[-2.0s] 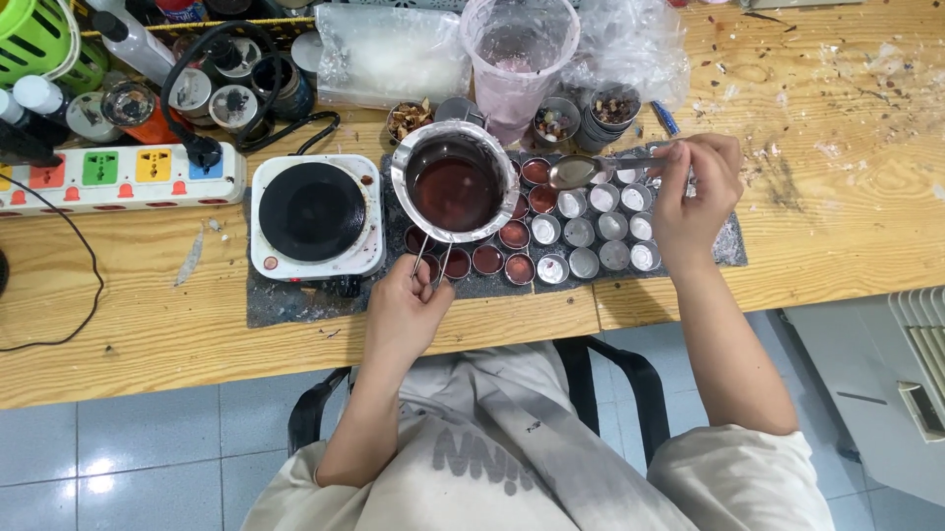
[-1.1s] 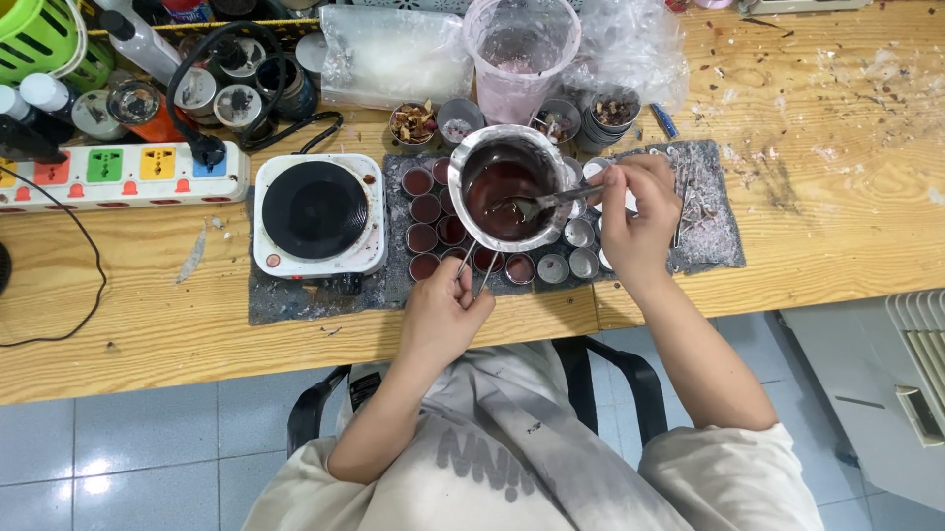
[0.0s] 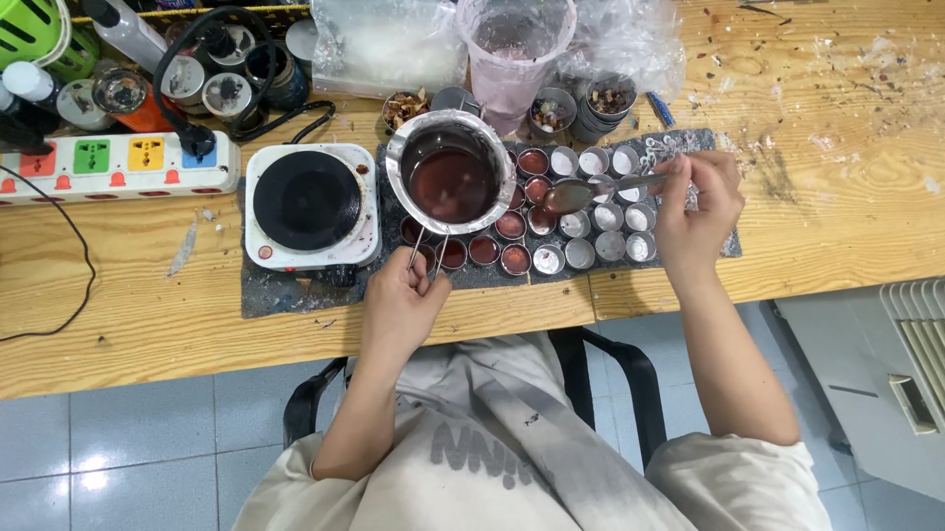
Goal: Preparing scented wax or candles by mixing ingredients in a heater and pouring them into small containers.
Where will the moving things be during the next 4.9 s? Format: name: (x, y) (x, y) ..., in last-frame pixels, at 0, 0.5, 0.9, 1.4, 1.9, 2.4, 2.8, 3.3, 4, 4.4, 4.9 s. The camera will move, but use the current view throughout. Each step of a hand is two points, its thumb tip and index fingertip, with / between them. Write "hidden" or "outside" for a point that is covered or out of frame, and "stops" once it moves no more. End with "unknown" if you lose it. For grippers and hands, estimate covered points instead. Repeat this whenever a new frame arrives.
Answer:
steel melting pot with wire handle: (450, 173) (462, 178) (510, 188) (529, 200) (479, 186) (476, 181) (482, 177) (507, 179) (450, 173) (447, 172) (507, 180)
metal spoon: (608, 186) (606, 195) (572, 198) (581, 208) (609, 219) (615, 227) (630, 200) (568, 193) (580, 210) (575, 220) (597, 172)
left hand: (444, 278)/(423, 282) (452, 283)/(433, 284) (486, 290)/(462, 293) (498, 302)/(474, 301) (465, 288)/(442, 290) (461, 285)/(441, 286) (467, 281)/(447, 280) (483, 284)/(460, 285) (443, 280)/(425, 283) (441, 279)/(421, 282) (485, 281)/(463, 279)
right hand: (676, 158)/(662, 170) (678, 176)/(664, 190) (626, 171)/(616, 183) (643, 166)/(624, 180) (685, 176)/(664, 189) (665, 213)/(657, 223) (729, 176)/(702, 187) (617, 168)/(608, 178) (651, 163)/(632, 180) (640, 182)/(622, 195) (689, 137)/(667, 146)

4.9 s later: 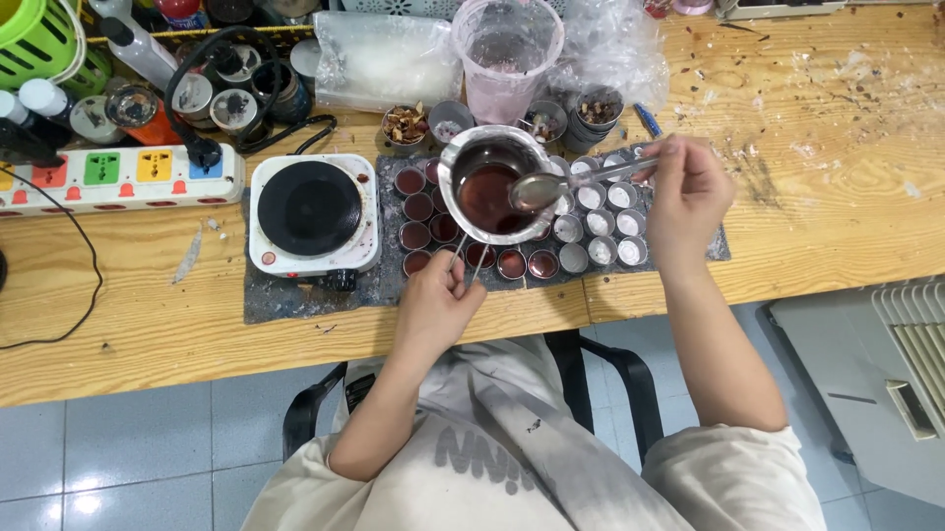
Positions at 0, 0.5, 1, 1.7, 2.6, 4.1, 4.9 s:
steel melting pot with wire handle: (499, 186) (536, 176) (524, 176) (487, 181) (505, 180) (470, 176) (514, 180)
metal spoon: (585, 177) (585, 178) (595, 172) (630, 138) (590, 166) (633, 167) (610, 178)
left hand: (479, 285)/(458, 283) (511, 278)/(489, 278) (502, 280)/(480, 277) (470, 283)/(448, 285) (483, 281)/(461, 284) (456, 281)/(435, 281) (488, 282)/(465, 282)
right hand: (671, 142)/(651, 150) (643, 151)/(626, 164) (674, 128)/(652, 143) (699, 106)/(679, 125) (678, 130)/(660, 144) (700, 135)/(682, 150) (707, 151)/(686, 163)

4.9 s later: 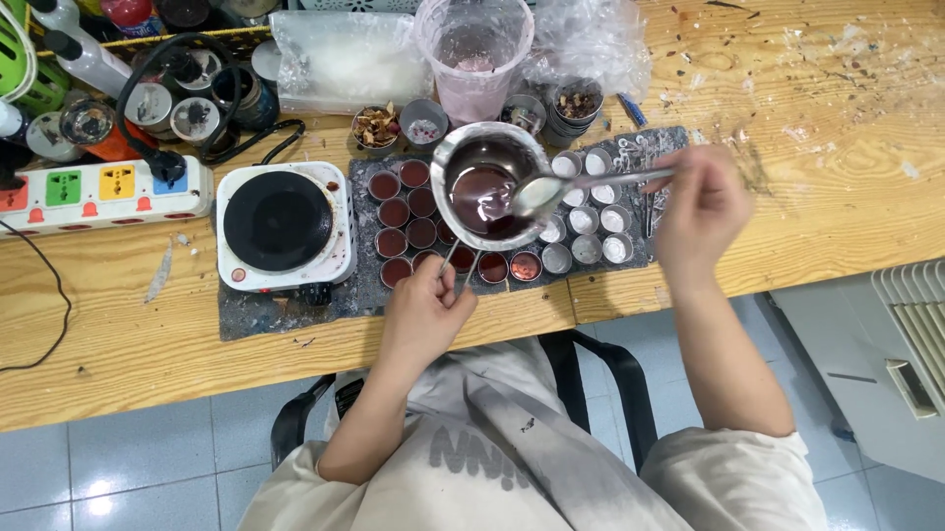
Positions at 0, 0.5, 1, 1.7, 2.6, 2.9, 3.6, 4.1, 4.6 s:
steel melting pot with wire handle: (492, 186) (532, 193) (511, 191) (472, 182) (525, 187) (528, 183) (532, 192) (499, 181) (493, 180)
metal spoon: (589, 181) (581, 198) (597, 197) (626, 189) (558, 209) (575, 208) (591, 216) (627, 236) (616, 242)
left hand: (469, 292)/(446, 293) (497, 297)/(477, 295) (485, 294)/(463, 294) (457, 287)/(435, 287) (494, 293)/(472, 295) (497, 291)/(475, 293) (502, 293)/(480, 294) (483, 284)/(459, 286) (477, 284)/(456, 286)
right hand: (688, 151)/(667, 164) (640, 165)/(620, 182) (676, 150)/(653, 168) (690, 165)/(673, 178) (581, 214)/(572, 201) (621, 214)/(603, 217) (671, 194)/(645, 205) (703, 219)/(678, 228) (656, 250)/(646, 255)

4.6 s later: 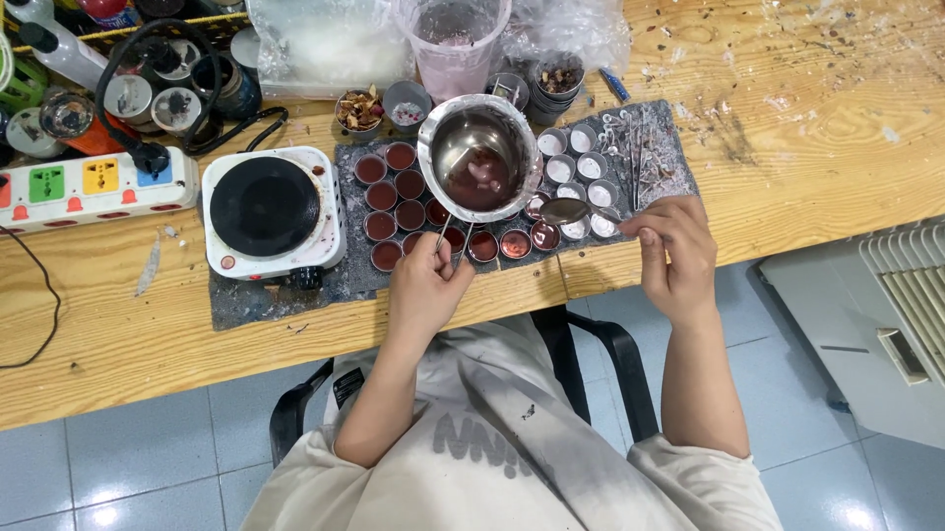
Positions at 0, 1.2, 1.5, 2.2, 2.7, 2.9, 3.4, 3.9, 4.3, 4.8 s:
steel melting pot with wire handle: (478, 159) (472, 161) (458, 158) (458, 161) (457, 165) (456, 165) (476, 168) (513, 151) (527, 151) (499, 155)
metal spoon: (601, 212) (609, 171) (608, 180) (606, 151) (609, 132) (595, 121) (601, 115) (559, 158) (562, 172) (612, 132)
left hand: (467, 265)/(446, 267) (463, 268)/(441, 270) (453, 265)/(429, 269) (449, 270)/(428, 271) (446, 271)/(424, 276) (446, 272)/(425, 276) (462, 272)/(440, 275) (495, 255)/(471, 258) (505, 253)/(483, 256) (487, 258)/(466, 262)
right hand: (640, 218)/(631, 225) (684, 148)/(660, 159) (675, 161)/(654, 169) (672, 133)/(653, 141) (676, 118)/(656, 125) (653, 113)/(633, 121) (652, 132)/(632, 135) (601, 163)/(592, 171) (622, 146)/(602, 156) (682, 106)/(658, 120)

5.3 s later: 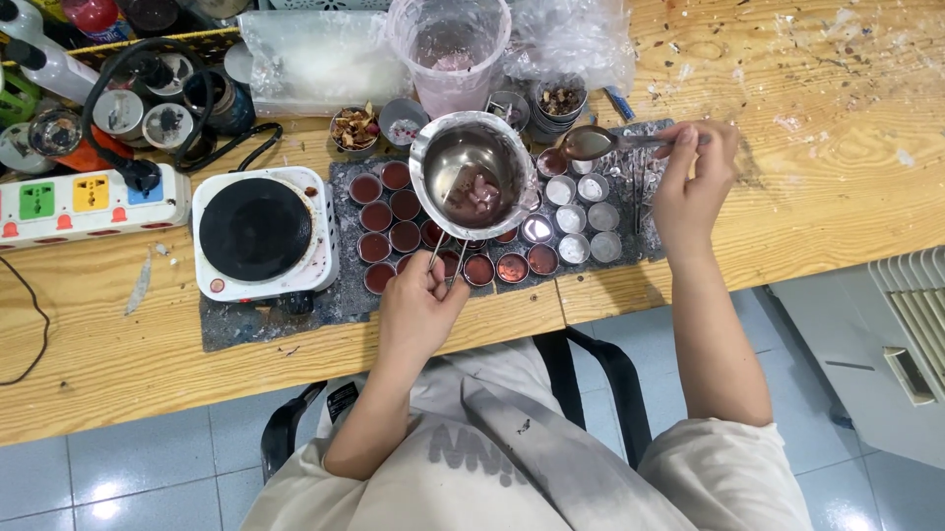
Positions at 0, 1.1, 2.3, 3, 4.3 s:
steel melting pot with wire handle: (472, 176) (518, 172) (476, 174) (515, 171) (465, 169)
metal spoon: (631, 142) (567, 189) (631, 174) (557, 201) (636, 203)
left hand: (465, 282)/(439, 285) (491, 279)/(469, 279) (467, 277)/(443, 280) (489, 275)/(467, 279) (455, 274)/(432, 282)
right hand: (690, 129)/(669, 140) (603, 198)/(593, 203) (691, 169)/(672, 175) (599, 216)/(589, 220) (714, 197)/(690, 202)

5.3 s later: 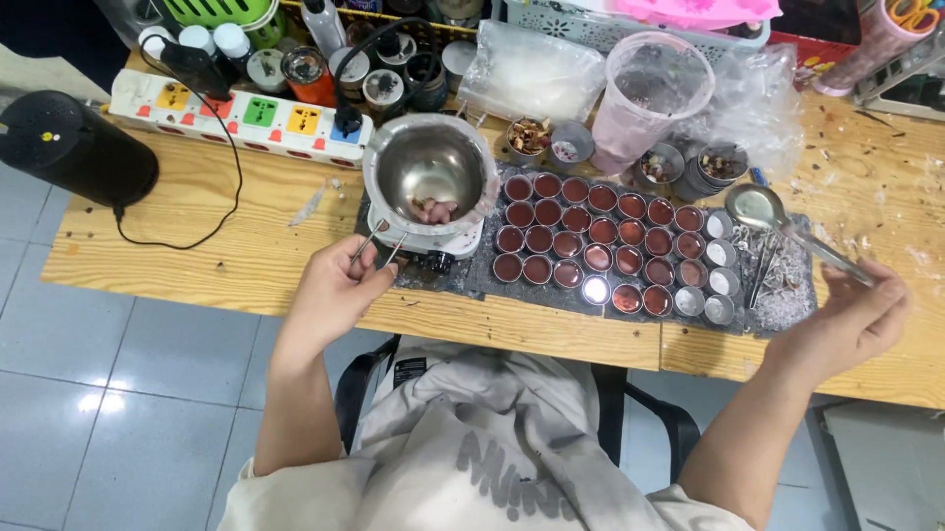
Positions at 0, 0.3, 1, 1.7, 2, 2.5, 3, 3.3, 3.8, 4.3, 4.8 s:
metal spoon: (800, 237) (786, 201) (779, 177) (751, 72) (703, 83) (683, 80) (775, 158) (779, 194) (712, 237) (694, 226) (721, 233)
clear plastic cup with pink wax: (647, 97) (647, 97) (647, 97) (647, 97) (651, 93) (655, 86) (686, 162) (709, 189) (682, 217) (667, 228) (680, 229)
left hand: (394, 270)/(366, 276) (394, 264)/(379, 260) (389, 268)/(371, 240) (649, 191)/(609, 106) (656, 155)/(602, 86) (658, 144)/(619, 69) (699, 163)/(627, 73) (692, 192)/(656, 135) (668, 214)/(642, 166) (662, 221)/(632, 180) (667, 207)/(637, 179)
right hand: (886, 298)/(859, 277) (875, 252)/(839, 237) (856, 214)/(833, 212) (847, 55)/(811, 62) (746, 49)/(727, 66) (730, 44)/(707, 60) (926, 182)/(881, 163) (877, 220)/(850, 209) (728, 289)/(728, 258) (724, 272)/(718, 239) (764, 265)/(760, 236)

